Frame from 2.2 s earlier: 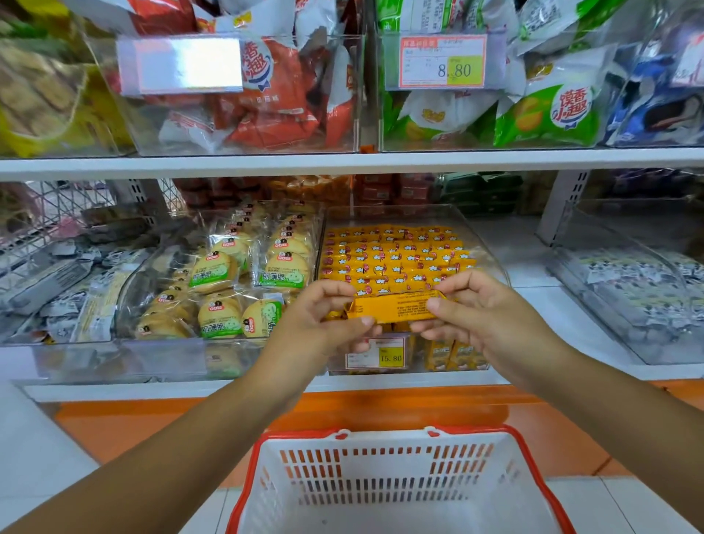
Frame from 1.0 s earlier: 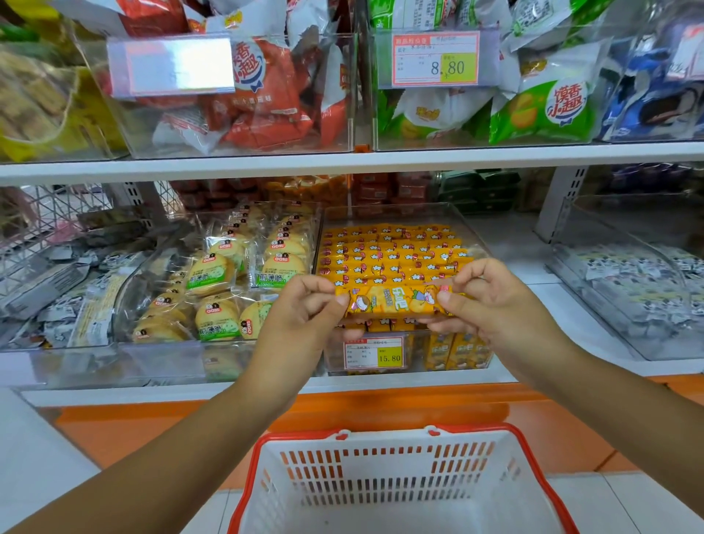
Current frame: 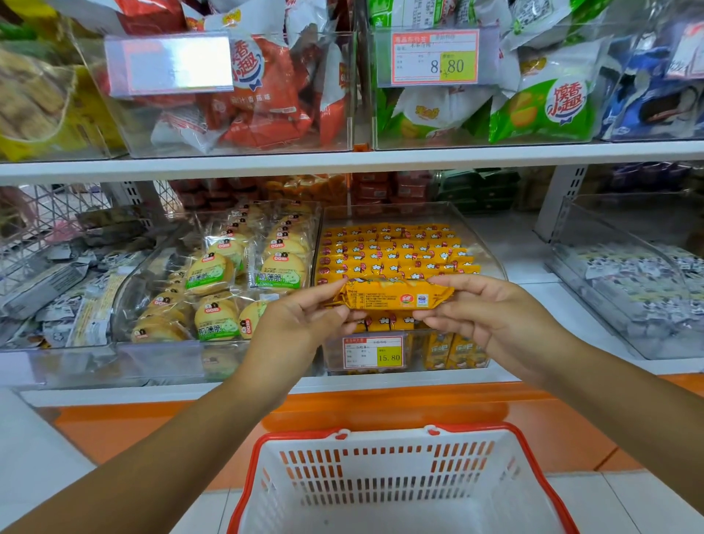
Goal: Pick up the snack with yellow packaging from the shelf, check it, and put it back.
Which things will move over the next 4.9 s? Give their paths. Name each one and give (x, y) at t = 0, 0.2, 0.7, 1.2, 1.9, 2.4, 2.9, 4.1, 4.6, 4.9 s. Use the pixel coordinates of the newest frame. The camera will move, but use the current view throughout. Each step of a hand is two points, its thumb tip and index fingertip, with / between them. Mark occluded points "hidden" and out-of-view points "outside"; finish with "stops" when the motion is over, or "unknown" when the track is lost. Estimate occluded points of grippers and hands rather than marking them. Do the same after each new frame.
yellow wrapped snack bar: (393, 295) (393, 292) (394, 297) (396, 298) (446, 276) (421, 324) (424, 347) stops
yellow wrapped snack bar: (437, 349) (437, 349) (437, 349) (437, 349) (437, 349) (437, 349) (444, 335) (410, 308) (404, 299) (408, 296)
left hand: (342, 311)/(347, 278) (336, 300)/(348, 296) (342, 299)/(343, 290) (345, 305)/(352, 289) (394, 308)/(388, 278) (389, 316)/(393, 309) (420, 320)/(426, 295) (366, 309)/(369, 291) (356, 298)/(364, 275) (359, 312)/(363, 279)
right hand: (435, 306)/(424, 281) (441, 299)/(437, 298) (440, 293)/(440, 280) (441, 294)/(426, 277) (466, 259)/(468, 249) (423, 311)/(411, 306) (440, 314)/(431, 305) (441, 306)/(440, 291) (446, 302)/(433, 282) (455, 296)/(450, 289)

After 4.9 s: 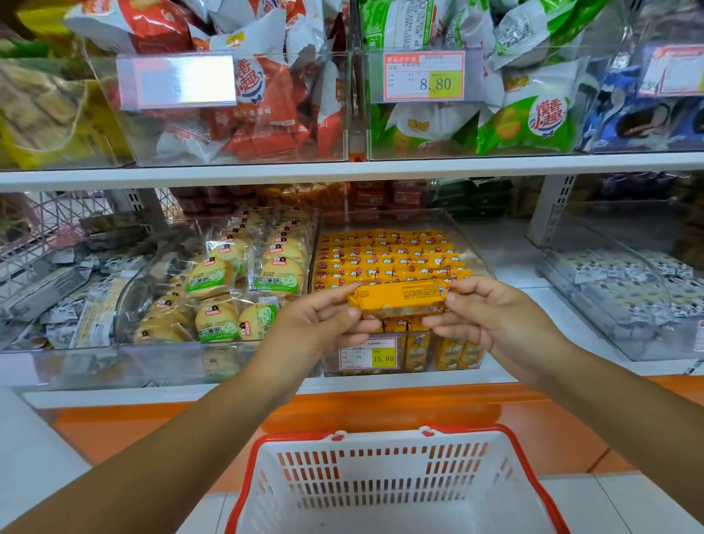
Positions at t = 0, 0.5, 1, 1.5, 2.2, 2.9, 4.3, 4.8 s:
yellow wrapped snack bar: (398, 297) (397, 296) (397, 297) (401, 296) (400, 302) (415, 297) (436, 335) (436, 351)
yellow wrapped snack bar: (448, 355) (448, 355) (448, 355) (448, 355) (448, 355) (448, 355) (448, 355) (457, 330)
left hand: (354, 313)/(358, 282) (350, 295)/(346, 286) (346, 301)/(358, 287) (351, 309)/(355, 291) (353, 295)/(362, 290) (369, 297)/(374, 313) (438, 317)/(437, 295) (441, 322)/(441, 316)
right hand: (446, 299)/(442, 292) (442, 291)/(447, 287) (440, 299)/(430, 288) (443, 303)/(431, 290) (442, 292)/(435, 285) (446, 290)/(432, 280) (458, 317)/(441, 306) (456, 301)/(457, 305)

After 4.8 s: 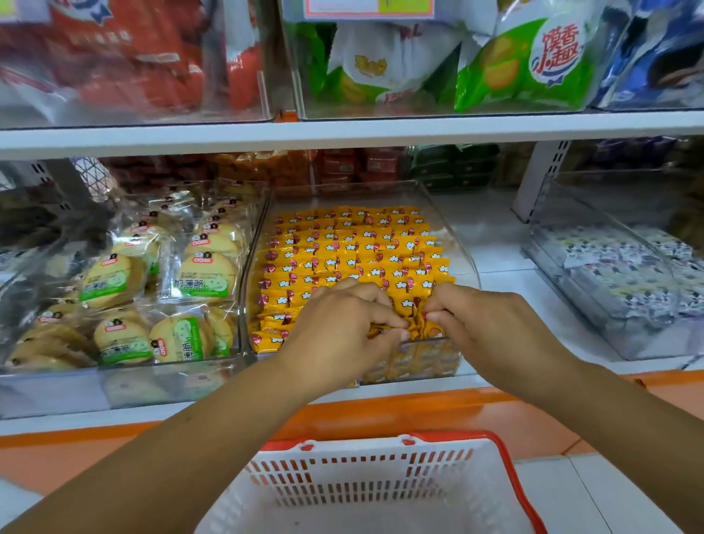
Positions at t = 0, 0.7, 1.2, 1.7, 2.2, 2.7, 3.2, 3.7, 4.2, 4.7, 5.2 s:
yellow wrapped snack bar: (428, 339) (421, 313) (380, 339) (367, 319) (366, 323) (363, 323) (366, 322) (366, 326) (375, 321) (377, 323) (437, 280)
left hand: (408, 330)/(410, 321) (367, 316)/(370, 314) (325, 348)/(334, 315) (304, 339)/(320, 302) (302, 333)/(301, 313) (304, 335)/(312, 318) (307, 342)/(310, 330) (303, 325)/(313, 312) (314, 335)/(325, 311) (324, 342)/(328, 331) (384, 316)/(378, 280)
right hand: (426, 304)/(428, 309) (482, 285)/(479, 296) (423, 332)/(416, 315) (421, 333)/(403, 300) (418, 319)/(429, 312) (419, 328)/(407, 312) (425, 328)/(416, 315) (425, 319)/(417, 309) (428, 322)/(414, 293) (425, 323)/(408, 294) (469, 267)/(464, 247)

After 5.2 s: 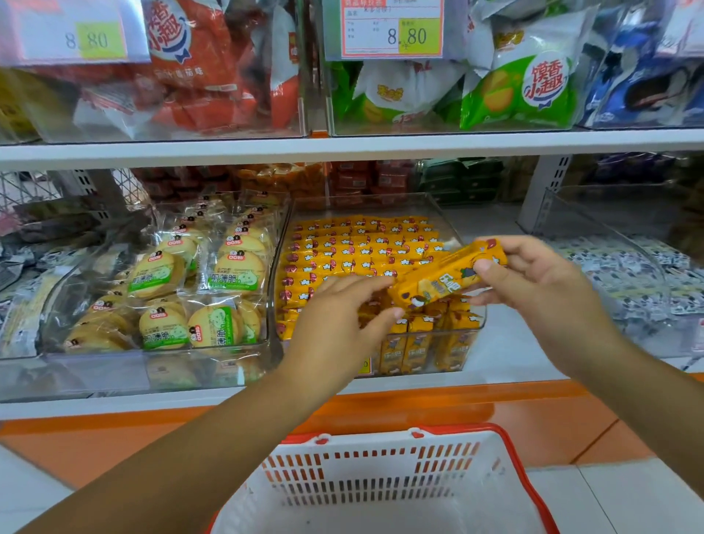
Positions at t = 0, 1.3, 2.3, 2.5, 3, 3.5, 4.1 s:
yellow wrapped snack bar: (447, 273) (440, 352) stops
yellow wrapped snack bar: (454, 340) (465, 335) (393, 313) (389, 309) (393, 312) (388, 303) (387, 299)
left hand: (399, 307)/(394, 276) (443, 312)/(443, 308) (348, 318)/(354, 293) (338, 311)/(355, 286) (336, 310)/(342, 320) (340, 308)/(344, 287) (335, 316)/(340, 285)
right hand: (475, 263)/(470, 246) (457, 305)/(449, 302) (438, 309)/(431, 299) (440, 306)/(425, 302) (447, 304)/(455, 314) (440, 307)/(430, 295) (446, 315)/(428, 284)

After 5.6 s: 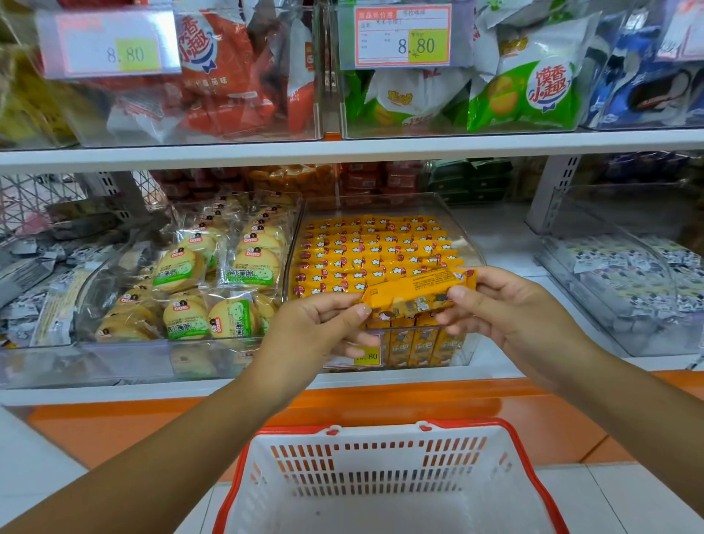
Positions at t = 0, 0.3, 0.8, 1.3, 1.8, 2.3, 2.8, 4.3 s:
yellow wrapped snack bar: (416, 295) (451, 281) (490, 287) (466, 325) (470, 322) (461, 349) stops
yellow wrapped snack bar: hidden hidden hidden hidden hidden hidden (465, 296) (403, 301)
left hand: (364, 311)/(371, 300) (395, 308)/(396, 295) (445, 308)/(446, 307) (447, 312)/(445, 297) (474, 310)/(480, 292) (464, 321)/(468, 314) (454, 335)/(469, 302) (349, 320)/(360, 293)
right hand: (457, 292)/(438, 275) (486, 267)/(476, 257) (507, 274)/(497, 258) (472, 303)/(456, 298) (477, 285)/(470, 258) (478, 287)/(464, 270) (467, 276)/(465, 282) (454, 307)/(433, 280)

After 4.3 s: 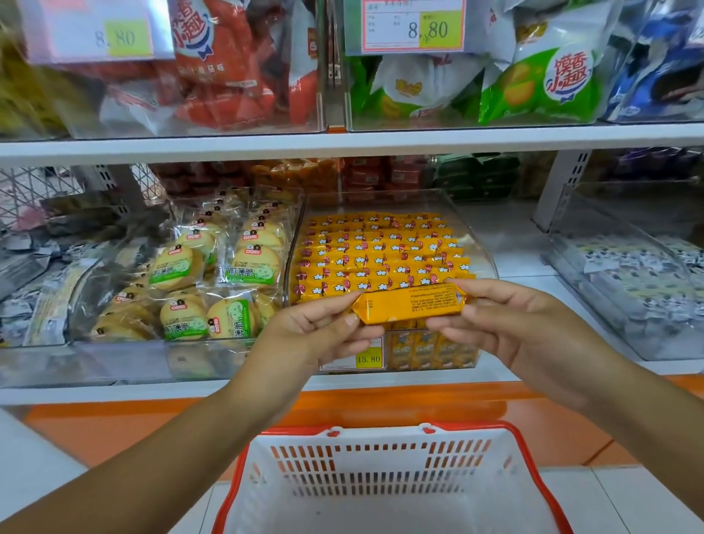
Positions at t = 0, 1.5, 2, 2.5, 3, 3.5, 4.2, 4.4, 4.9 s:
yellow wrapped snack bar: (409, 303) (408, 305) (403, 313) (408, 307) (422, 313) (492, 264) (471, 301) hidden hidden
yellow wrapped snack bar: hidden hidden hidden hidden hidden hidden (448, 300) (446, 296) (431, 281)
left hand: (352, 322)/(364, 293) (352, 321)/(353, 313) (344, 306)/(342, 292) (348, 312)/(359, 293) (370, 323)/(378, 313) (418, 309)/(421, 281) (421, 322)/(431, 290) (421, 320)/(431, 292) (404, 303)/(413, 283)
right hand: (463, 309)/(440, 281) (460, 313)/(443, 298) (456, 302)/(452, 290) (460, 303)/(440, 290) (459, 293)/(455, 302) (494, 261)/(491, 245) (452, 281)/(449, 277) (449, 280)/(448, 286) (486, 258)/(474, 256)

